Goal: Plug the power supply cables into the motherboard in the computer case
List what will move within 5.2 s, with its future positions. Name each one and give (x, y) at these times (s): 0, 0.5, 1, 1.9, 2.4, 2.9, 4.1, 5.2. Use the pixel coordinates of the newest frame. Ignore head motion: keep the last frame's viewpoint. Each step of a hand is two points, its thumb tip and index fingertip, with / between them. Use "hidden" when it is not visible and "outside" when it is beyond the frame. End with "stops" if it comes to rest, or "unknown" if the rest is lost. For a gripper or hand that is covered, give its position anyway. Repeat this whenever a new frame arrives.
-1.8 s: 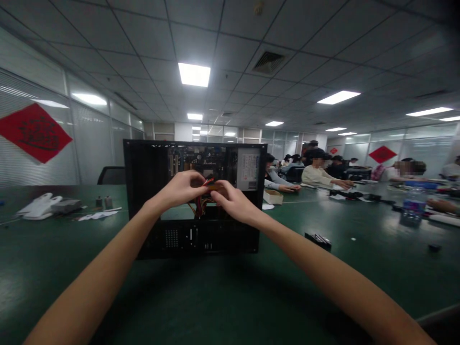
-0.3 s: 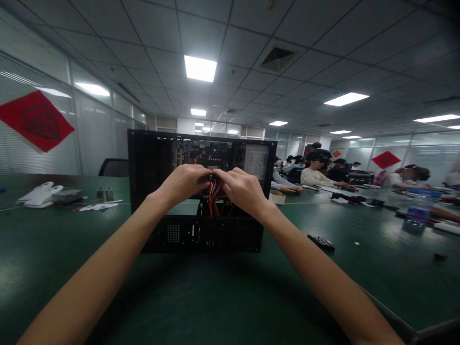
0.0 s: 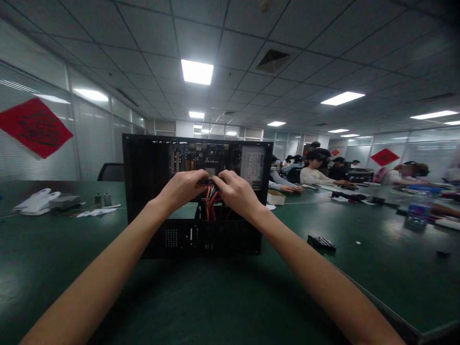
multicolored power cable bundle: (211, 198) (209, 206) (208, 209) (210, 207) (203, 206) (204, 207) (203, 206) (207, 207)
left hand: (205, 186)/(208, 181) (202, 199)/(203, 201) (201, 200)/(202, 202) unknown
right hand: (217, 185)/(211, 181) (223, 200)/(218, 198) (221, 205)/(219, 205) (219, 206)/(218, 203) (211, 201)/(208, 199) (214, 201)/(211, 200) (212, 197)/(210, 198) (219, 201)/(215, 199)

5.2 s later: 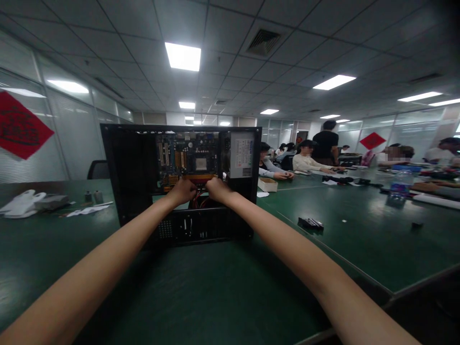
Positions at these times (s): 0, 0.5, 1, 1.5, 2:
right hand: (212, 192)/(208, 191) (212, 192)/(208, 193) (213, 194)/(209, 194) (211, 192)/(210, 194) (211, 197)/(214, 199)

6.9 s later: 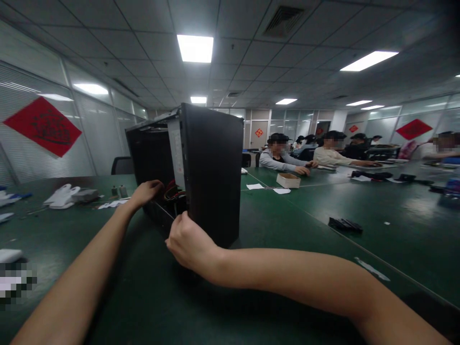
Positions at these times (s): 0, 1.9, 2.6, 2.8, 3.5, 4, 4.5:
black computer case: (185, 182) (200, 181) stops
multicolored power cable bundle: (172, 193) (172, 193) (210, 196) (212, 182) (236, 181) (231, 177) (225, 182)
right hand: (165, 245)/(175, 231) (240, 206)/(252, 205) (223, 200)/(231, 200) (218, 168)/(211, 166) (236, 162)/(225, 155) (237, 153)/(221, 154) (234, 166)/(219, 158)

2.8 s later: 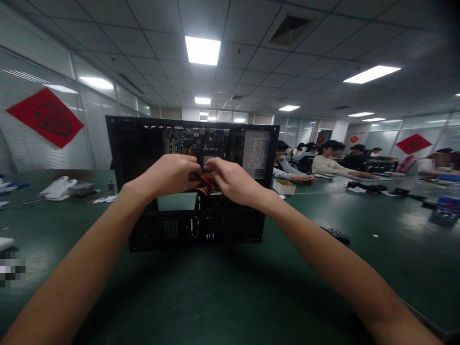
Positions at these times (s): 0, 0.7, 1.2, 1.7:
multicolored power cable bundle: (207, 184) (229, 185) (226, 180) (219, 185)
left hand: (198, 180)/(197, 178) (217, 192)/(219, 163) (218, 172)/(216, 156) (212, 171)/(217, 159)
right hand: (210, 171)/(204, 169) (227, 167)/(217, 159) (228, 159)/(214, 158) (226, 170)/(213, 162)

